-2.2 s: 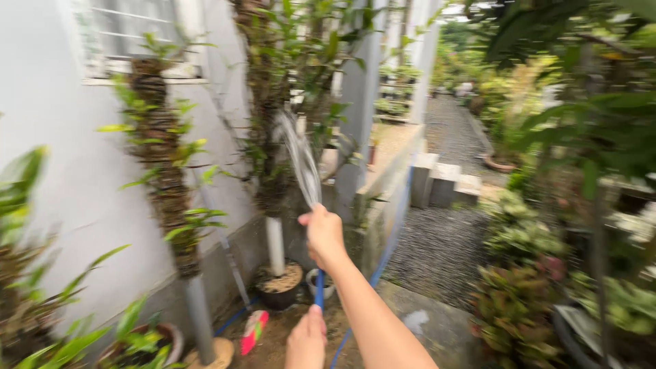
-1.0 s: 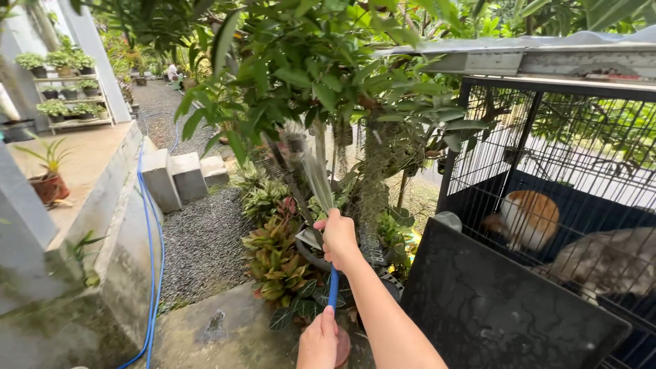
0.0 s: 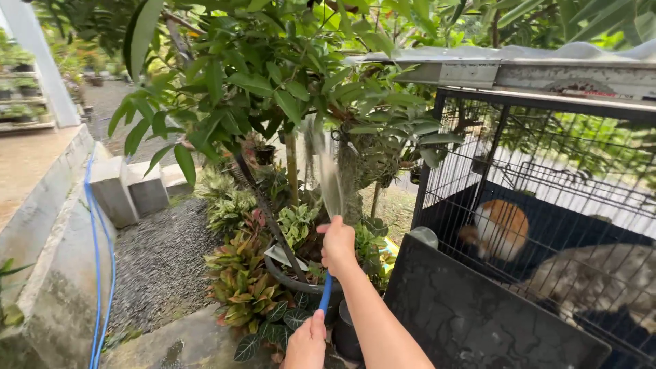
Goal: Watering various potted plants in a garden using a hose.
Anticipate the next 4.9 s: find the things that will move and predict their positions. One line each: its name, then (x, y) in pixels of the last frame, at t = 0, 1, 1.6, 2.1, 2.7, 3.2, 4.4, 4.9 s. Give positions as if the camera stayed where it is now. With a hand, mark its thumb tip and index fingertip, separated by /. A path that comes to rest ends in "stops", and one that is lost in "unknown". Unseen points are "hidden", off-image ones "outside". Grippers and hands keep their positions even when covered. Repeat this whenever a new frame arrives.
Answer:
blue garden hose: (326, 293) (275, 303) (279, 312) (286, 282) (289, 272) (278, 280) (260, 258) (276, 251)
left hand: (315, 313)/(322, 342) (258, 319)/(251, 352) (262, 327)/(253, 358) (269, 295)/(265, 322) (271, 283)/(264, 309) (259, 290)/(249, 316) (247, 270)/(248, 299) (265, 265)/(264, 292)
right hand: (339, 220)/(318, 230) (316, 237)/(290, 245) (324, 251)/(298, 257) (332, 229)/(310, 229) (339, 229)/(318, 225) (326, 236)/(305, 237) (289, 200)/(266, 208) (301, 196)/(279, 205)

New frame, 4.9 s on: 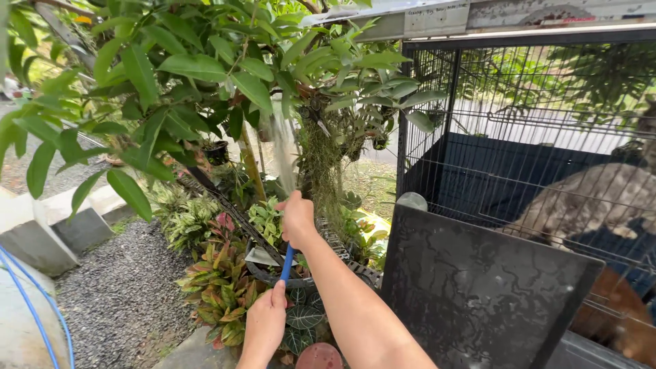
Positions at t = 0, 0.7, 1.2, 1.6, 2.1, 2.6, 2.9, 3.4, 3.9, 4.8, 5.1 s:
blue garden hose: (287, 263) (297, 242) (301, 237) (309, 238) (337, 232) (331, 231) (302, 237) (242, 260) (231, 262) (239, 256) (241, 256)
left hand: (279, 283)/(286, 312) (288, 260)/(295, 283) (290, 255)/(297, 277) (299, 252)/(305, 277) (328, 247)/(329, 265) (320, 243)/(319, 264) (289, 248)/(286, 268) (223, 269)/(215, 293) (213, 272)/(207, 295) (221, 266)/(225, 285) (222, 265)/(226, 286)
right hand: (299, 193)/(275, 209) (306, 180)/(291, 191) (317, 176)/(299, 187) (328, 177)/(307, 188) (363, 179)/(342, 187) (362, 182)/(340, 188) (341, 193)/(320, 198) (284, 214)/(266, 217) (275, 215)/(254, 220) (281, 211)/(261, 214) (281, 211)/(264, 213)

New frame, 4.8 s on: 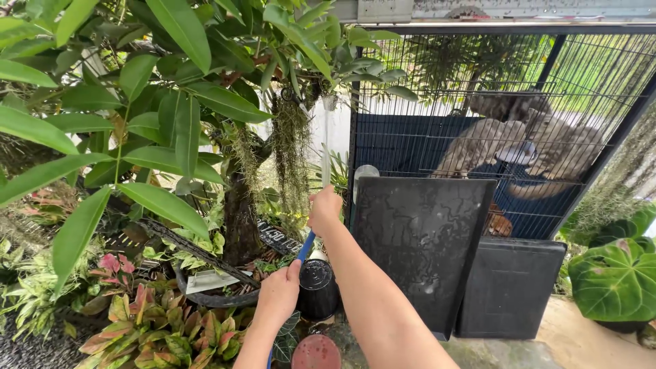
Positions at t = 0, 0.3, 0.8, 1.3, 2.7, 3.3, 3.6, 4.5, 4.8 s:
blue garden hose: (305, 247) (308, 247) (301, 250) (250, 265) (146, 322) outside outside outside outside
left hand: (296, 263)/(299, 285) (298, 262)/(301, 285) (291, 265)/(293, 292) (239, 285)/(245, 311) (138, 350)/outside outside outside outside outside
right hand: (333, 188)/(312, 198) (335, 188)/(313, 196) (327, 190)/(307, 200) (265, 195)/(248, 211) (129, 236)/(114, 262) outside outside outside outside

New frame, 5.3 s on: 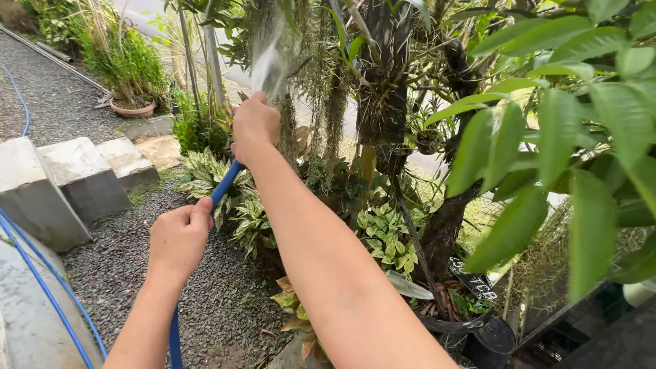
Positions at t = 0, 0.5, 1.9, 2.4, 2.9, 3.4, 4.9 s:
blue garden hose: (226, 183) (216, 172) (247, 186) (302, 195) (385, 178) (424, 189) (414, 231)
left hand: (208, 201)/(212, 232) (202, 190)/(209, 215) (235, 202)/(241, 224) (289, 209)/(293, 235) (371, 197)/(373, 219) (405, 204)/(403, 232) (396, 245)/(390, 269)
right hand: (258, 102)/(247, 113) (243, 90)/(235, 106) (265, 110)/(252, 125) (336, 123)/(310, 137) (431, 103)/(397, 118) (475, 111)/(438, 126) (447, 171)/(421, 180)

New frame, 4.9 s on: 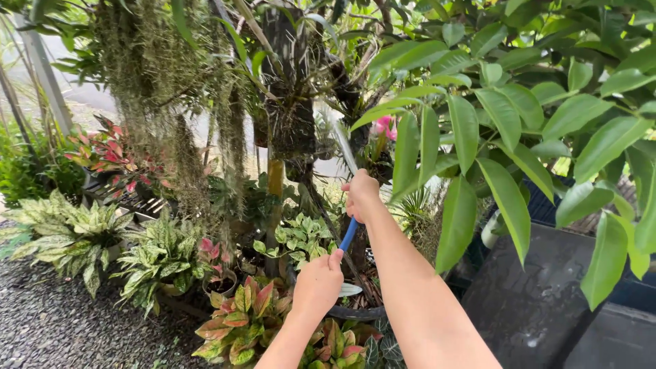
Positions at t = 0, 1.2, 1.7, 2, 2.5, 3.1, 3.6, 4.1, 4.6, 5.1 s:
blue garden hose: (348, 235) (378, 242) (379, 244) (378, 244) (370, 243) (361, 245) (355, 256) (346, 261) (343, 263) (341, 259)
left hand: (336, 253)/(335, 277) (368, 260)/(366, 281) (374, 258)/(369, 282) (369, 258)/(367, 284) (362, 258)/(359, 281) (352, 262)/(350, 285) (344, 272)/(344, 294) (335, 276)/(336, 297) (330, 277)/(331, 296) (330, 274)/(330, 293)
right hand: (364, 173)/(343, 186) (388, 180)/(370, 197) (394, 182)/(371, 200) (395, 181)/(370, 199) (379, 189)/(364, 199) (368, 190)/(356, 200) (366, 198)/(350, 211) (360, 200)/(344, 214) (358, 202)/(341, 216) (361, 199)/(344, 211)

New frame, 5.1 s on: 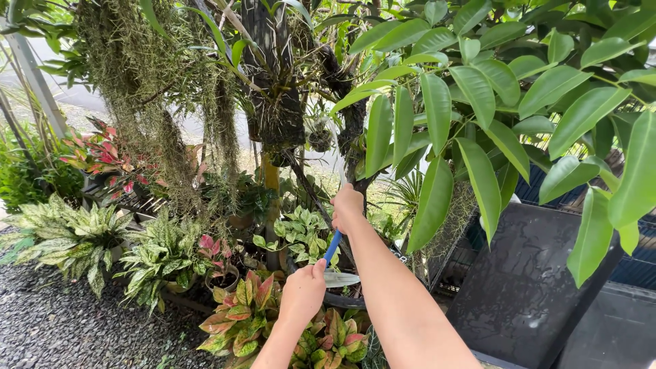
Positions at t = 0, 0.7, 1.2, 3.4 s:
blue garden hose: (332, 247) (335, 253) (321, 234) outside
left hand: (321, 262)/(322, 282) (321, 266)/(323, 287) (309, 252)/(315, 270) outside
right hand: (351, 186)/(334, 199) (359, 197)/(343, 207) (338, 165)/(318, 178) outside

